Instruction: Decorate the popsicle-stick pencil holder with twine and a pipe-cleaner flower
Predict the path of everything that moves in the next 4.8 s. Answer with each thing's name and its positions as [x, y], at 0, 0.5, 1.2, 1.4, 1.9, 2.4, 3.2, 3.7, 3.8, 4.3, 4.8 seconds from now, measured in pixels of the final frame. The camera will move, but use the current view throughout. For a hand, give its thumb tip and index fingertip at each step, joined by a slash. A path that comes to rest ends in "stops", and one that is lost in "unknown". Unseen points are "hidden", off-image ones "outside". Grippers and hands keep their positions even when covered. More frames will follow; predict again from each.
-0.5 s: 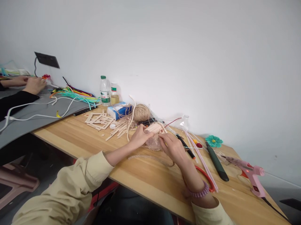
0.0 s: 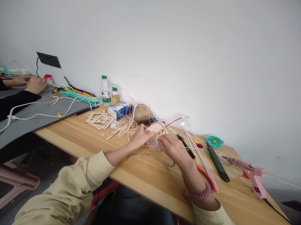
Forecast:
left hand: [154, 132]/[148, 130] [153, 133]/[148, 130] [152, 132]/[147, 130] [152, 130]/[148, 129] [152, 130]/[151, 127] [152, 130]/[151, 128] [150, 127]/[146, 126] [154, 132]/[147, 126] stops
right hand: [160, 140]/[159, 142] [157, 139]/[159, 138] [164, 139]/[159, 134] [167, 140]/[160, 134] [159, 136]/[157, 138] [157, 133]/[157, 135] [158, 137]/[157, 137] [156, 137]/[159, 138] [158, 137]/[159, 138] [155, 140]/[158, 140] [152, 139]/[154, 138]

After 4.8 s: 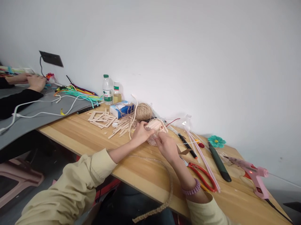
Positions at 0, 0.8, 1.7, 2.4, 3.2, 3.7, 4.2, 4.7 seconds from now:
braided twine strip: [171, 181] [171, 181] [171, 181] [176, 173] [169, 160] [159, 140] [163, 137] [164, 133]
left hand: [154, 130]/[148, 125] [154, 129]/[153, 128] [139, 139]/[139, 133] [145, 153]/[144, 156] [151, 149]/[151, 147] [147, 135]/[149, 135] [144, 131]/[146, 132] [146, 127]/[145, 127]
right hand: [154, 138]/[156, 137] [165, 129]/[165, 129] unknown

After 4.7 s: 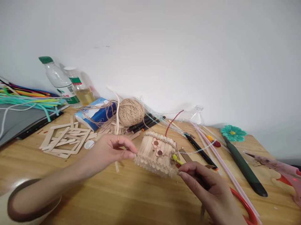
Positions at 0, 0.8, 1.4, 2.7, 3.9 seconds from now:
popsicle-stick pencil holder: [158, 153] [158, 153] [157, 155] [155, 143] [155, 143]
braided twine strip: [173, 173] [168, 171] [168, 173] [180, 203] [179, 188]
left hand: [136, 155]/[135, 154] [136, 158]/[134, 157] [136, 156]/[134, 155] [147, 159]/[140, 141] [147, 158]/[141, 141]
right hand: [179, 171]/[178, 175] [172, 170]/[179, 183] [171, 169]/[175, 180] [166, 167]/[163, 164] unknown

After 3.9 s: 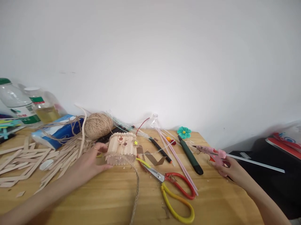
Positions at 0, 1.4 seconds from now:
popsicle-stick pencil holder: [122, 149] [145, 142]
braided twine strip: [137, 181] [153, 171]
left hand: [111, 162]/[107, 148] [144, 148]/[146, 139]

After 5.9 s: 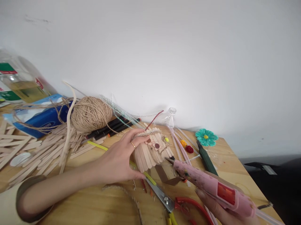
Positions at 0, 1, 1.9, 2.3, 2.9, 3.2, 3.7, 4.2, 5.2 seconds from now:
braided twine strip: [135, 201] [135, 201] [135, 201] [149, 211] [175, 195] [177, 163] [192, 172] [189, 171] [189, 175]
pink hot glue gun: hidden [283, 198] [258, 184] stops
left hand: [144, 177]/[150, 139] [144, 172]/[151, 139] [115, 166]/[117, 161] [115, 193]/[116, 193] [127, 215]/[122, 202] [139, 177]/[136, 168] [144, 159]/[142, 157] [143, 160]/[145, 159] [142, 162]/[149, 162]

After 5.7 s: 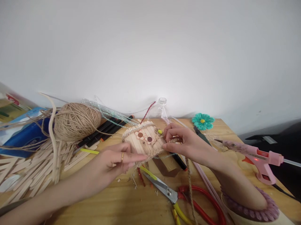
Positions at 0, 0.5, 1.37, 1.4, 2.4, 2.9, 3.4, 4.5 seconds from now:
popsicle-stick pencil holder: [142, 142] [142, 141] [147, 140] [148, 141] [146, 144] [145, 148] [145, 148] [141, 142]
braided twine strip: [187, 164] [189, 167] [195, 186] [196, 186] [164, 169] [165, 179] [164, 177] [154, 166]
left hand: [132, 159]/[151, 156] [126, 161]/[155, 154] [147, 159]/[154, 157] [147, 155]/[155, 152] [131, 139]/[138, 125] [124, 149]/[133, 119] [124, 150]/[135, 120] [119, 139]/[130, 120]
right hand: [163, 145]/[171, 147] [164, 146]/[170, 148] [164, 145]/[164, 139] [164, 144]/[164, 138] [159, 178]/[169, 144] [164, 183]/[171, 147] [164, 165]/[162, 141] [139, 184]/[151, 133]

